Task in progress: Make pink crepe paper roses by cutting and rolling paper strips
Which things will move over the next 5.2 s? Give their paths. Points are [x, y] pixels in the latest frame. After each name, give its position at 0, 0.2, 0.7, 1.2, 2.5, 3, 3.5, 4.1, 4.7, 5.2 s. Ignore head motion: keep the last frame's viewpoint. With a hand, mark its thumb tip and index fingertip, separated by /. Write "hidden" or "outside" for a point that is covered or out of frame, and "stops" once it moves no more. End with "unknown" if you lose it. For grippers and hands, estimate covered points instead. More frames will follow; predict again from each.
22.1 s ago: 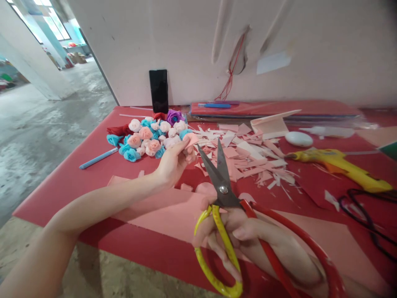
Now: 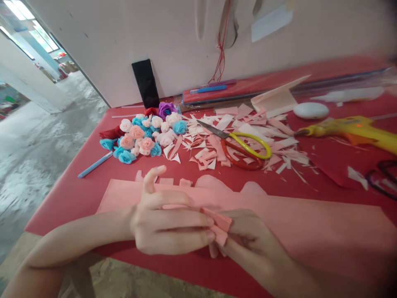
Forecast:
folded pink crepe paper stack: [218, 226] [219, 224] [221, 229] [222, 237] [221, 237] [218, 239] [221, 241] [206, 206] [183, 178] [185, 202]
small pink crepe paper petal: [185, 183] [185, 183] [185, 183] [185, 183] [185, 183] [185, 183] [185, 183] hidden hidden [168, 183]
left hand: [204, 225]/[209, 237] [204, 221]/[212, 226] [208, 223]/[208, 229] [209, 230]/[209, 235] unknown
right hand: [209, 228]/[220, 255] [211, 227]/[222, 252] [213, 229]/[216, 243] [215, 231]/[214, 244] [215, 228]/[212, 238] [219, 230]/[213, 239] [217, 231]/[210, 242] [212, 210]/[226, 232] [188, 173]/[186, 178] [186, 190]/[185, 202]

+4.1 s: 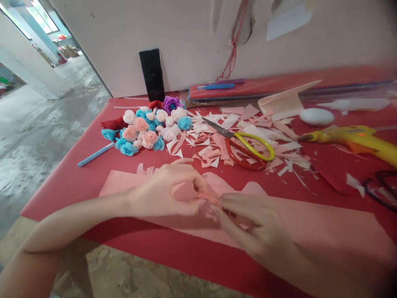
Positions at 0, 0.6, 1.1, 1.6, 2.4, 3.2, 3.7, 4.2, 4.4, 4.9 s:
folded pink crepe paper stack: [210, 201] [188, 173] [187, 197] [189, 195] [191, 180] [175, 178] [173, 170] [173, 166] stops
left hand: [205, 201]/[203, 199] [178, 174]/[177, 176] [155, 183]/[162, 181] [160, 188]/[163, 193] [164, 168]/[174, 175] [172, 167]/[171, 168] [172, 165]/[172, 166] [171, 163]/[172, 165] [169, 162]/[171, 164] [169, 161]/[176, 163]
right hand: [215, 206]/[227, 227] [195, 167]/[193, 173] [189, 185]/[188, 196] [190, 185]/[188, 196] [191, 172]/[192, 180] [176, 171]/[174, 180] [175, 163]/[171, 171] [179, 160]/[174, 167] [177, 159]/[175, 167] [176, 159]/[173, 165]

